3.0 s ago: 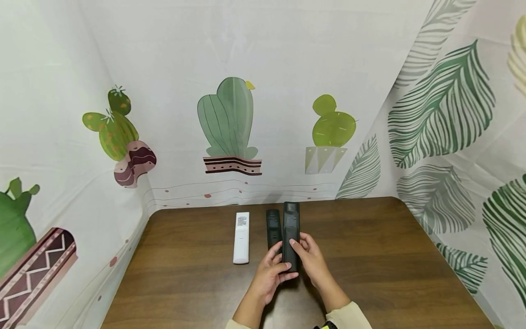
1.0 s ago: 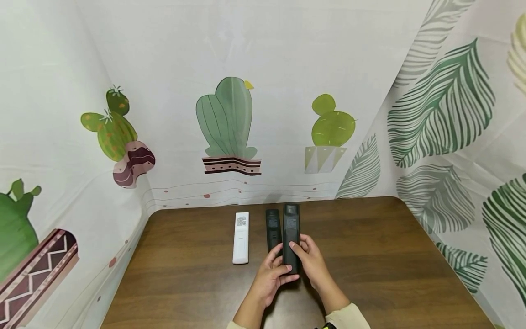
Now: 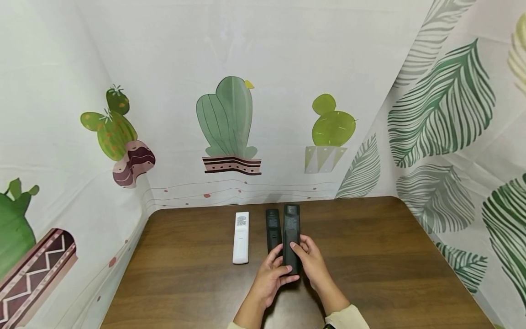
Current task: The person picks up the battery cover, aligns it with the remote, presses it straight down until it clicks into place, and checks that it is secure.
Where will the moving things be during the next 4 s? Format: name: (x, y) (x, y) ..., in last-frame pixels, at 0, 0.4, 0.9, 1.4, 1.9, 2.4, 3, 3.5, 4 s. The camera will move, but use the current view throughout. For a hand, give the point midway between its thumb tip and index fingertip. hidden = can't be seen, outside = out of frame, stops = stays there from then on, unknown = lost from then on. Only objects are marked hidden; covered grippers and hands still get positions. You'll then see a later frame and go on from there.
black remote control: (292, 239) (291, 238) (292, 237) (294, 236) (299, 235) (303, 233) stops
left hand: (290, 257) (289, 256) (290, 256) (292, 256) (296, 259) (298, 260) (302, 261) (305, 261) (308, 262)
right hand: (294, 241) (295, 241) (296, 240) (299, 239) (305, 237) (308, 236) (310, 235) stops

